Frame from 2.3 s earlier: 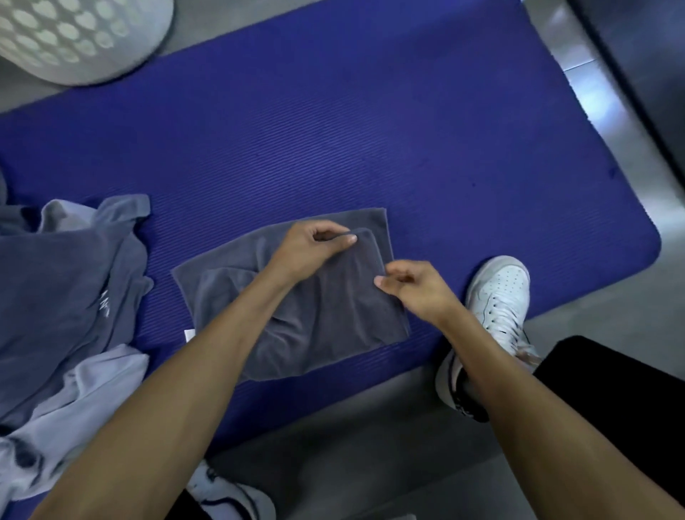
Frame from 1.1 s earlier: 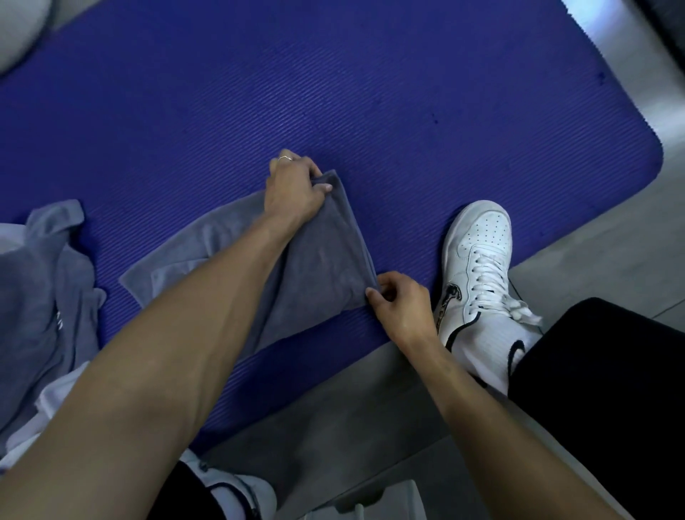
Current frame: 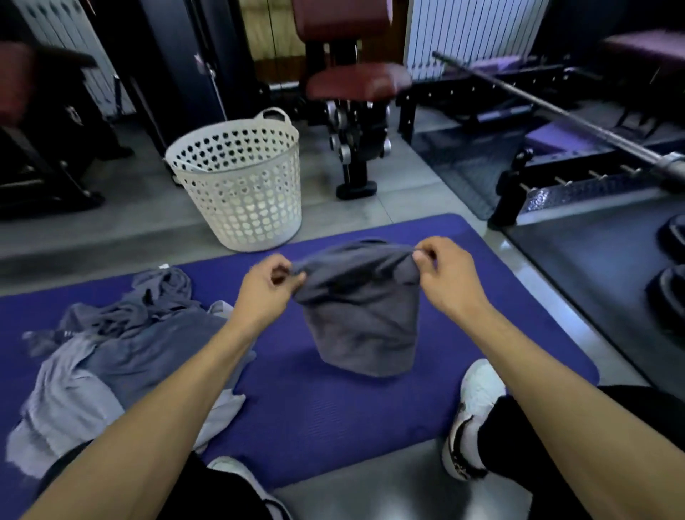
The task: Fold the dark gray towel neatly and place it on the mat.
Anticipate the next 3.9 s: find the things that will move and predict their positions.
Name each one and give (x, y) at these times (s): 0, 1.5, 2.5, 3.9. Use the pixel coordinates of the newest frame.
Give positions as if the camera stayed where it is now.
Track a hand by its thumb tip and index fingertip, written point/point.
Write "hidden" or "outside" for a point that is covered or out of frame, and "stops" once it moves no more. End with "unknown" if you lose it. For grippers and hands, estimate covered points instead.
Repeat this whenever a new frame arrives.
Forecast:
dark gray towel: (362, 306) (330, 250) (341, 390) (337, 386)
left hand: (302, 277)/(296, 278) (280, 258)/(276, 260) (301, 370)/(295, 375) (333, 403)/(324, 382)
right hand: (417, 254)/(413, 257) (382, 239)/(383, 246) (376, 355)/(382, 360) (352, 404)/(354, 379)

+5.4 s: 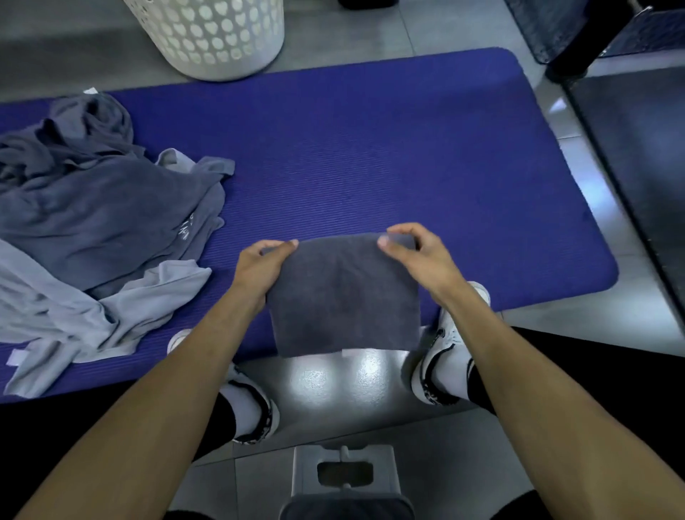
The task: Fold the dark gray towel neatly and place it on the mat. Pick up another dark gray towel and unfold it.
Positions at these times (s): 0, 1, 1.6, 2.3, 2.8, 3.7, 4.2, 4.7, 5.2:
dark gray towel: (345, 294) (435, 216) (428, 188) (423, 161) (458, 140) stops
dark gray towel with logo: (70, 136) (70, 136) (70, 136) (70, 136) (70, 136) (70, 136) (68, 145) (87, 122) (271, 146)
left hand: (298, 238)/(294, 246) (419, 163)/(416, 157) (426, 125)/(412, 119) (413, 113)/(415, 104) (304, 174)/(314, 166) (63, 199)/(58, 181) (49, 173)/(37, 156) (56, 78)/(44, 66) (168, 35)/outside
right hand: (380, 240)/(386, 233) (515, 147)/(510, 144) (492, 118)/(500, 113) (483, 118)/(482, 113) (354, 134)/(349, 135) (155, 150)/(143, 154) (141, 150)/(132, 152) (161, 128)/(157, 94) (299, 58)/(296, 58)

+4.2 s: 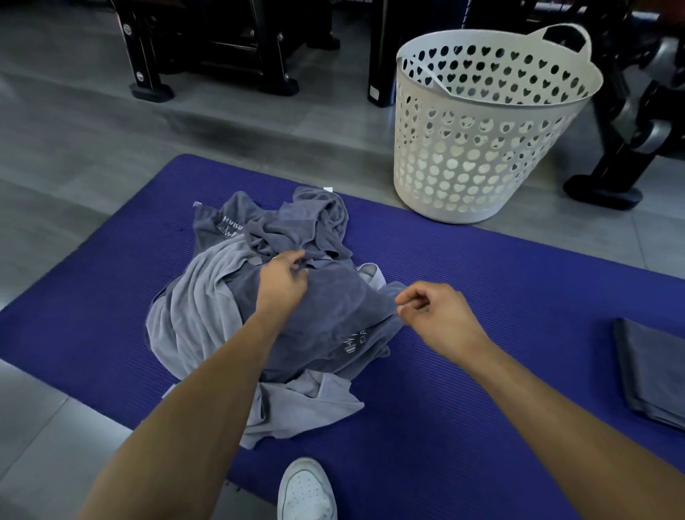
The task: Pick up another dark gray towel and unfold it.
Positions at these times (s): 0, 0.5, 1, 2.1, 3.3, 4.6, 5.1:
dark gray towel with logo: (300, 228) (351, 243) (524, 349) (554, 375) (547, 362) (522, 363) (567, 349)
left hand: (300, 269)/(298, 251) (424, 269)/(430, 265) (651, 348)/outside outside outside (593, 315)/(606, 323) outside
right hand: (403, 304)/(396, 304) (476, 333)/(482, 297) outside outside outside outside outside

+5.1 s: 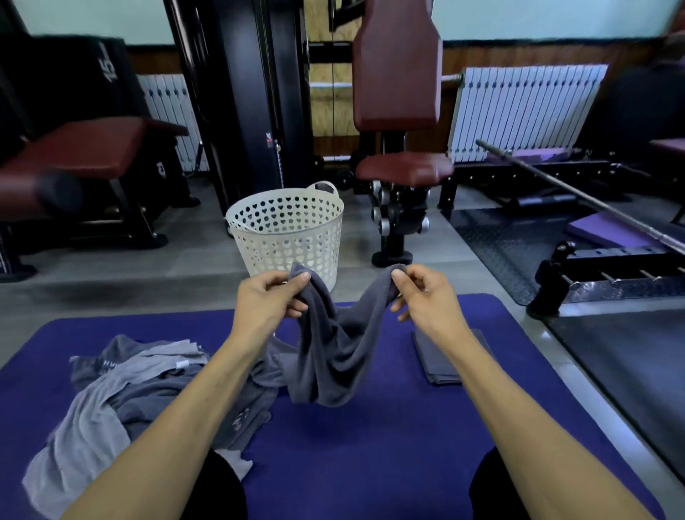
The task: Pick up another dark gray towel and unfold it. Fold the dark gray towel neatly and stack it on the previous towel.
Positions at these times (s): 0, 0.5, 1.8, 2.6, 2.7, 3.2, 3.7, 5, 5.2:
dark gray towel with logo: (330, 348) (335, 184) (338, 91) (355, 402) (360, 437) (358, 426) (359, 412) stops
left hand: (304, 277)/(303, 283) outside outside (298, 257)/(286, 278) (305, 315)/(291, 332) (314, 354)/(311, 358) (298, 366)/(302, 365) (306, 358)/(302, 354) (306, 356)/(305, 355)
right hand: (397, 272)/(392, 287) outside outside (418, 234)/(429, 276) (411, 302)/(431, 341) (384, 346)/(391, 355) (355, 343)/(360, 351) (349, 349)/(351, 361) (348, 351)/(348, 358)

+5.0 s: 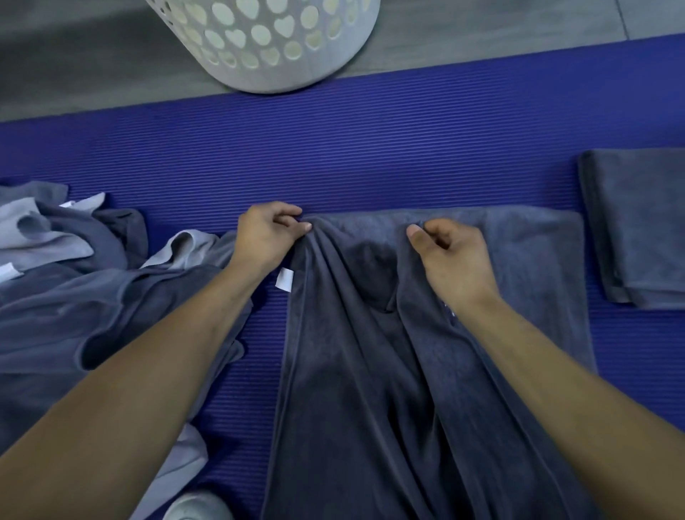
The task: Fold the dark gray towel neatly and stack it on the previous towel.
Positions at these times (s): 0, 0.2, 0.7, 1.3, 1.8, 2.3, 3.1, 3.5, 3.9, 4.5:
dark gray towel with logo: (423, 370) (424, 369) (451, 372) (457, 367) (452, 366) (454, 367) (456, 368) (460, 368) (459, 371) (504, 468)
left hand: (309, 225)/(302, 212) (311, 219)/(307, 215) (425, 235)/(419, 237) (442, 244)/(441, 247) (440, 246)/(437, 246) (440, 246)/(436, 246) (441, 227)/(436, 228) (446, 239)/(446, 242) (447, 240)/(443, 239) (324, 276)/(364, 320)
right hand: (412, 221)/(415, 249) (410, 224)/(409, 245) (534, 227)/(537, 240) (547, 210)/(541, 207) (549, 210)/(562, 207) (585, 210)/(586, 200) (584, 208)/(584, 212) (578, 212)/(586, 202) (577, 224)/(575, 222) outside

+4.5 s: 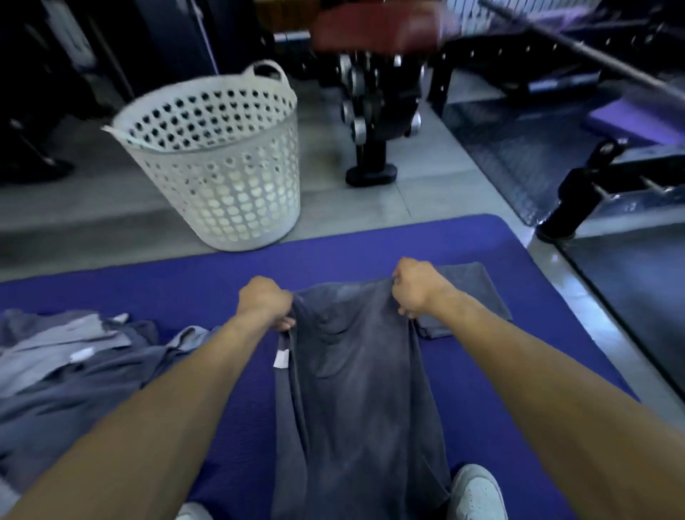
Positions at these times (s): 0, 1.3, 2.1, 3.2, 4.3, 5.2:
dark gray towel with logo: (359, 397) (324, 388) (312, 414) (322, 443) (320, 440) (336, 443)
left hand: (276, 304)/(288, 312) (225, 267)/(233, 278) (218, 443)/(222, 459) (328, 388)/(330, 387) (339, 352)/(337, 339) (237, 349)/(233, 347)
right hand: (405, 282)/(398, 285) (392, 267)/(385, 281) (400, 431)/(396, 442) (405, 359)/(404, 364) (385, 333)/(386, 326) (305, 361)/(305, 366)

